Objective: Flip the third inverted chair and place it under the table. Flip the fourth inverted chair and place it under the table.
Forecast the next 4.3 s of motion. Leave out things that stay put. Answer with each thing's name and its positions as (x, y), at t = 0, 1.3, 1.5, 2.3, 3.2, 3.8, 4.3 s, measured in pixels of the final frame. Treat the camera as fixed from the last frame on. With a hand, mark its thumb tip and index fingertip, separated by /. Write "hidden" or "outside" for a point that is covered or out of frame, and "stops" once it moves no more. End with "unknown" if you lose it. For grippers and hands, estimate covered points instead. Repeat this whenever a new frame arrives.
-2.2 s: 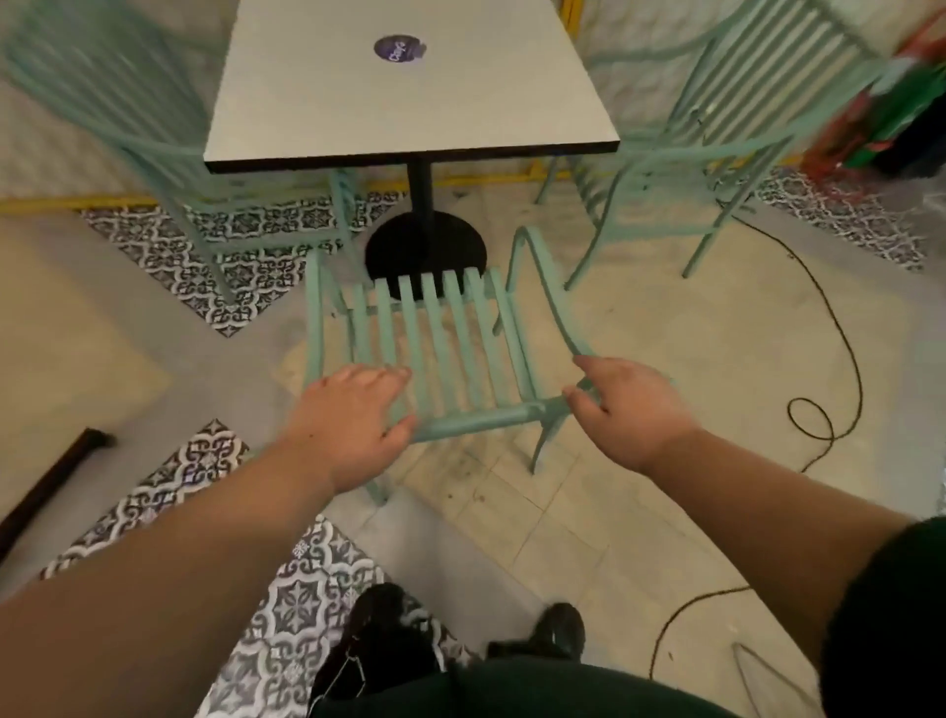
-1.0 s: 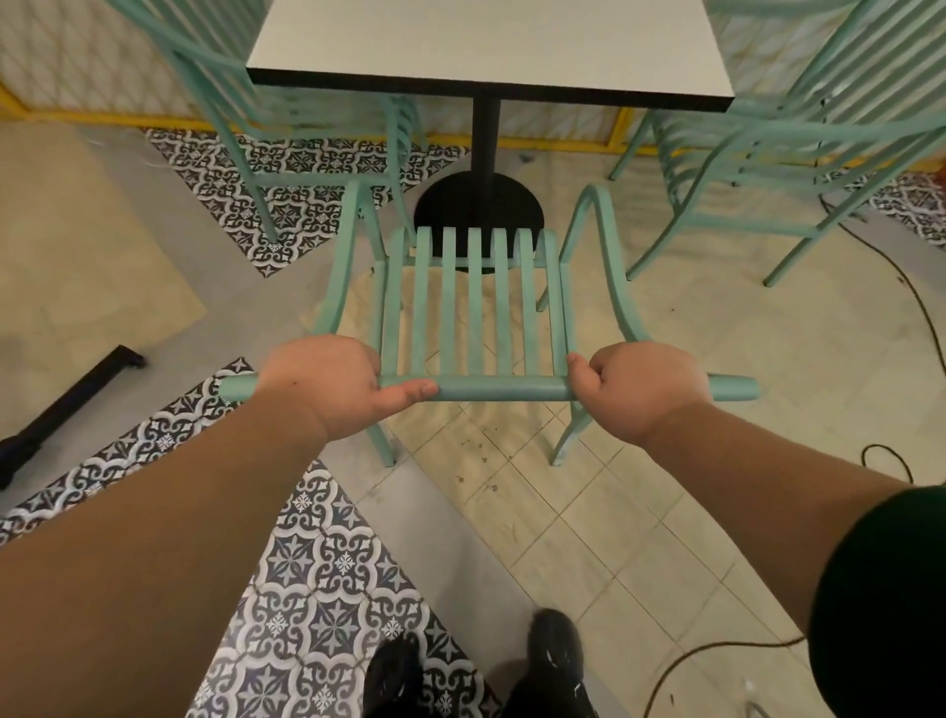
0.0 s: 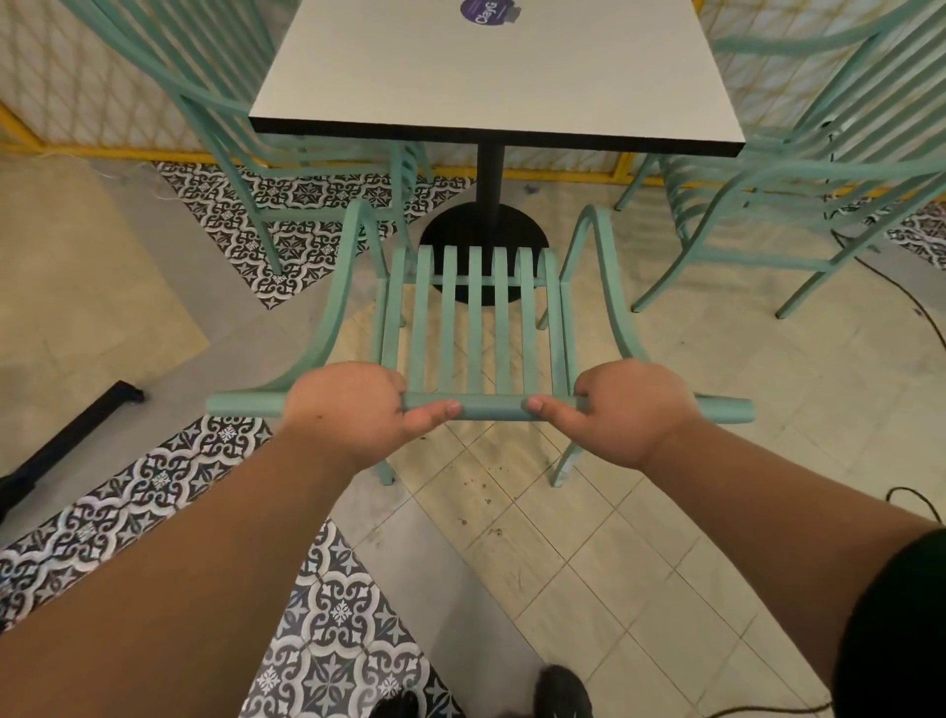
mint green slatted armchair: (475, 352) (473, 291) (473, 286) (470, 287) (494, 266) stops
left hand: (462, 408)/(385, 418) (450, 292)/(379, 316) (451, 282)/(379, 307) (446, 275)/(372, 303) (575, 152)/(567, 99) outside outside
right hand: (531, 404)/(591, 420) (502, 295)/(569, 328) (499, 284)/(566, 318) (496, 274)/(560, 307) (745, 183)/(754, 176) outside outside

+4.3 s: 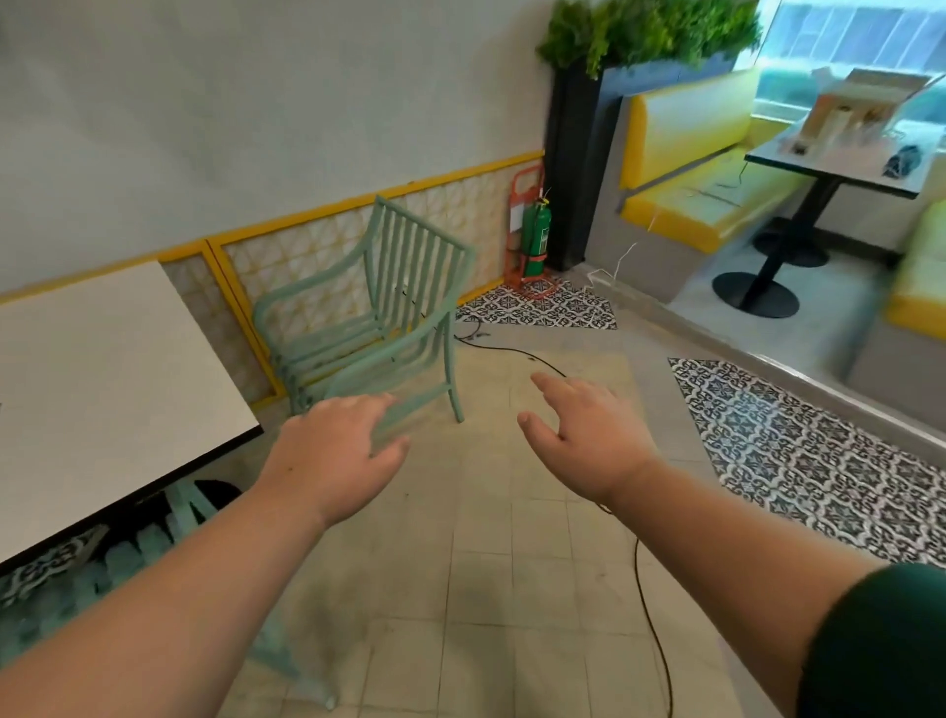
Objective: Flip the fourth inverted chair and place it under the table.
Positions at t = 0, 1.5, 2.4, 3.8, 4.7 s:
mint green slatted armchair: (377, 326) (377, 326) (377, 326) (382, 329) (354, 336)
left hand: (406, 430)/(394, 391) (460, 210)/(442, 207) (445, 198)/(421, 207) (433, 220)/(444, 246) (411, 227)/(419, 256)
right hand: (524, 411)/(535, 375) (505, 187)/(502, 182) (454, 180)/(442, 179) (400, 222)/(403, 221) (378, 223)/(380, 229)

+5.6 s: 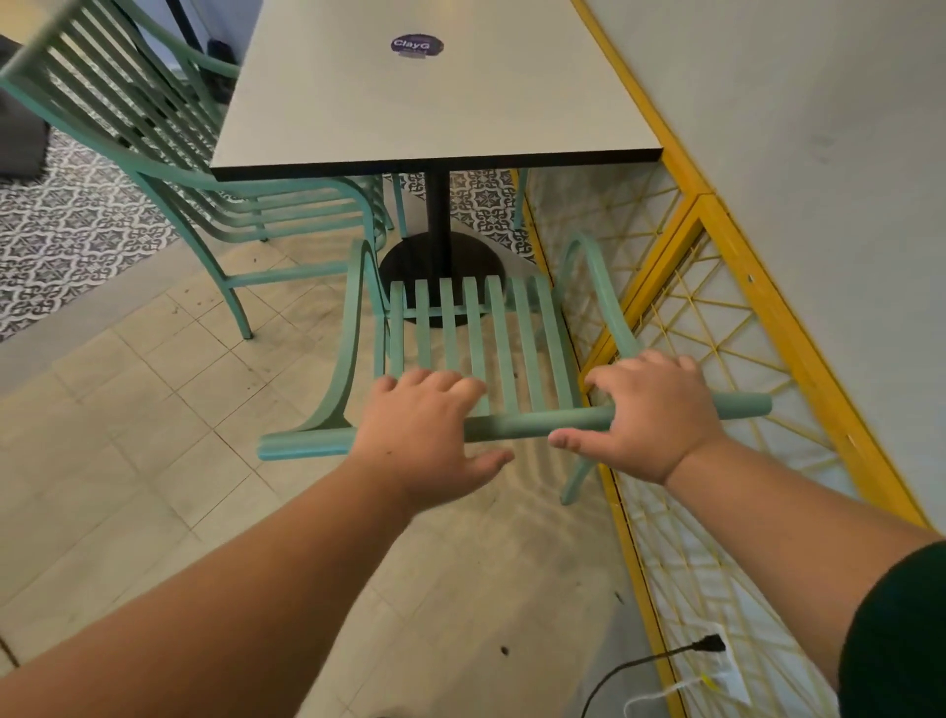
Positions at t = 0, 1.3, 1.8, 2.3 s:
mint green slatted armchair: (485, 378) (492, 304) (491, 285) (493, 280)
left hand: (517, 451)/(484, 397) (511, 358)/(452, 355) (517, 328)/(460, 329) (507, 326)/(468, 326)
right hand: (548, 429)/(592, 396) (536, 345)/(597, 349) (540, 316)/(599, 319) (542, 315)/(600, 317)

